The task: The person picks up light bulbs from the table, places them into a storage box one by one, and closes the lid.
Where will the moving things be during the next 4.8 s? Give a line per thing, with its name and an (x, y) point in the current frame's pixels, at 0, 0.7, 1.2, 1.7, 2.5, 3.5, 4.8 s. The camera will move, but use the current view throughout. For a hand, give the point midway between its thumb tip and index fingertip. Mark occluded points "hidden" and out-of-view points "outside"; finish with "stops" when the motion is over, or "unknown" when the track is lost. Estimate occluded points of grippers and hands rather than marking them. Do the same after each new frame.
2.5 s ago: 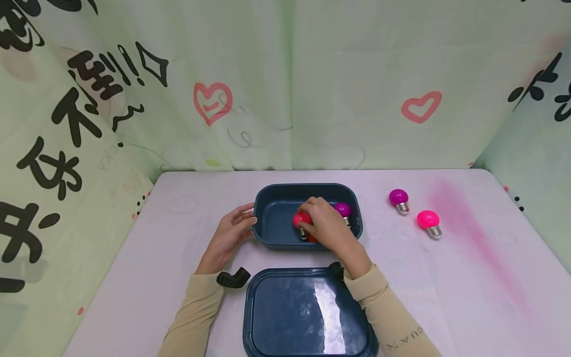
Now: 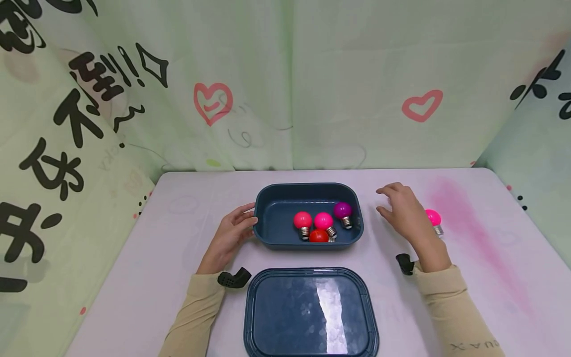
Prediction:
purple light bulb: hidden (396, 199) (398, 199) (395, 200) (390, 202) (380, 192) (339, 196)
right hand: (384, 200) (395, 200) (399, 200) (401, 200) (392, 203) (383, 193) (343, 196)

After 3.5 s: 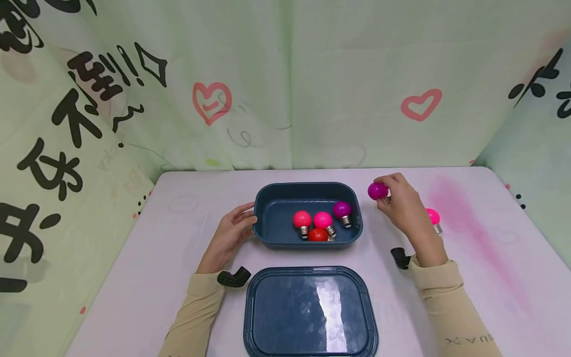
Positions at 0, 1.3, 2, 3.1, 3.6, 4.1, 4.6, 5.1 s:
purple light bulb: (379, 191) (338, 195) (323, 200) (317, 202) stops
right hand: (382, 193) (343, 195) (328, 200) (324, 200) (326, 201) (340, 201) (359, 198) (379, 198)

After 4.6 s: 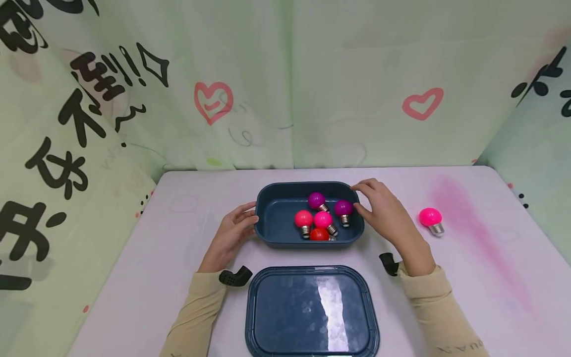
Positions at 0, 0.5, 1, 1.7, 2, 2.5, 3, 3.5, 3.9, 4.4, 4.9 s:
hot pink light bulb: (431, 220) (431, 220) (431, 220) (431, 220) (431, 220) (429, 217) (427, 216) (417, 208) (405, 204) (389, 202) (368, 198)
right hand: (360, 198) (380, 197) (400, 201) (419, 208) (425, 210) (429, 214) (427, 213) (417, 208) (405, 203) (390, 201) (370, 197)

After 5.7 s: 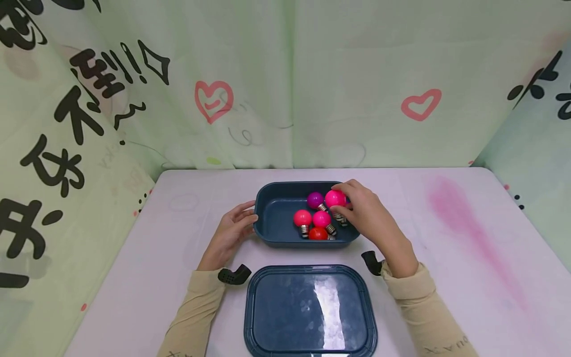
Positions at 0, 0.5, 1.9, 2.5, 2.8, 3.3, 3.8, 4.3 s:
hot pink light bulb: (336, 200) (318, 205) (291, 216) (287, 218) (288, 220) (286, 223) (275, 234) (275, 234)
right hand: (339, 201) (321, 206) (294, 215) (291, 217) (291, 219) (291, 219) (292, 218) (301, 218)

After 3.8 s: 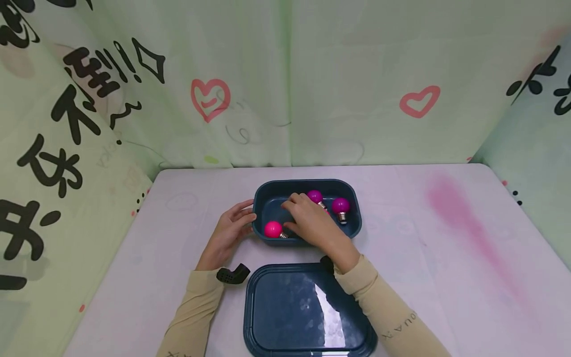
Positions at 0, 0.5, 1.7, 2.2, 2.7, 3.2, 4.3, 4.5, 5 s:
left hand: (264, 206) (263, 207) (250, 221) (248, 236) (251, 250) (255, 262) (258, 271) (262, 270) (261, 264)
right hand: (291, 216) (300, 216) (341, 225) (361, 234) (369, 246) (368, 260) (364, 274) (364, 274) (365, 269)

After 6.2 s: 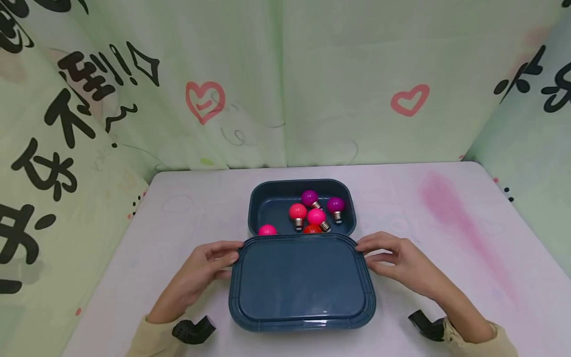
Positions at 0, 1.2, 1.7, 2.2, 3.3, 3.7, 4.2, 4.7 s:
dark blue box lid: (302, 281) (303, 265) (304, 253) (305, 237) (303, 223) (303, 228) stops
left hand: (250, 248) (250, 241) (248, 236) (248, 234) (249, 236) (251, 235) stops
right hand: (365, 256) (369, 247) (369, 243) (371, 241) (371, 236) (370, 234) (367, 232) (366, 229)

